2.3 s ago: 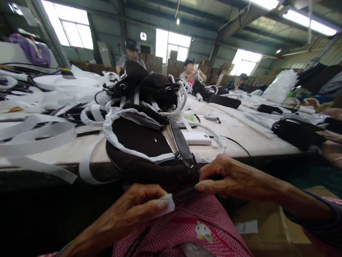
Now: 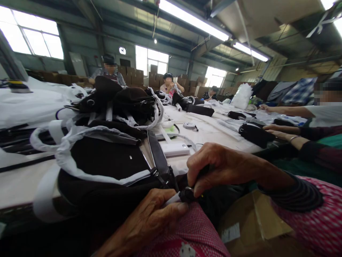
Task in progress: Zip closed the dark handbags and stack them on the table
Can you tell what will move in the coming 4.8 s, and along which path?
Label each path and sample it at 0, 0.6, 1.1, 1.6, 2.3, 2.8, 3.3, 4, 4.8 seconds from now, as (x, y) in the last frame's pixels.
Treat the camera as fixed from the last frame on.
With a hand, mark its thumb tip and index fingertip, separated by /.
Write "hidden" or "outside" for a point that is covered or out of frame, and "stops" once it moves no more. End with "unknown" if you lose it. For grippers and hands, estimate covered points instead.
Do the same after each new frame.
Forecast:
black strap with metal buckle and white wrapping: (182, 196) (180, 212) (177, 195) (180, 201) (177, 204) (175, 199) (175, 197) (173, 196) (169, 191)
left hand: (186, 207)/(178, 223) (185, 232)/(178, 234) (176, 202)/(176, 206) (182, 211)/(176, 229) (171, 201)/(182, 235) (180, 206)/(179, 214) (180, 210)/(179, 203) (176, 200)/(178, 200) (176, 198)/(174, 190)
right hand: (196, 203)/(195, 197) (194, 208)/(195, 214) (189, 191)/(187, 190) (193, 197)/(187, 194) (186, 197)/(181, 197) (190, 197)/(183, 194) (188, 193)/(185, 192) (183, 195)/(181, 194) (178, 184)/(179, 186)

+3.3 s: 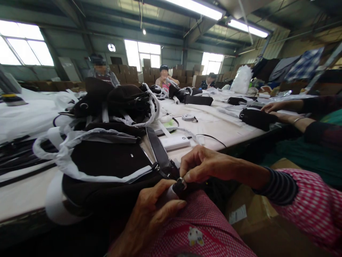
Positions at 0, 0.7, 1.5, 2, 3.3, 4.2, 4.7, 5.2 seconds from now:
black strap with metal buckle and white wrapping: (177, 188) (174, 188) (169, 184) (167, 182) (170, 191) (174, 212) (168, 224) (172, 220)
left hand: (182, 200)/(182, 193) (178, 191)/(180, 191) (177, 189)/(176, 181) (174, 186)/(177, 186) (177, 194)/(184, 198) (179, 222)/(179, 205) (167, 237)/(166, 236) (169, 228)/(170, 231)
right hand: (187, 183)/(185, 183) (183, 186)/(182, 185) (177, 176)/(179, 178) (175, 174)/(171, 175) (177, 186)/(171, 187) (183, 205)/(185, 212) (184, 226)/(180, 224) (180, 218)/(180, 223)

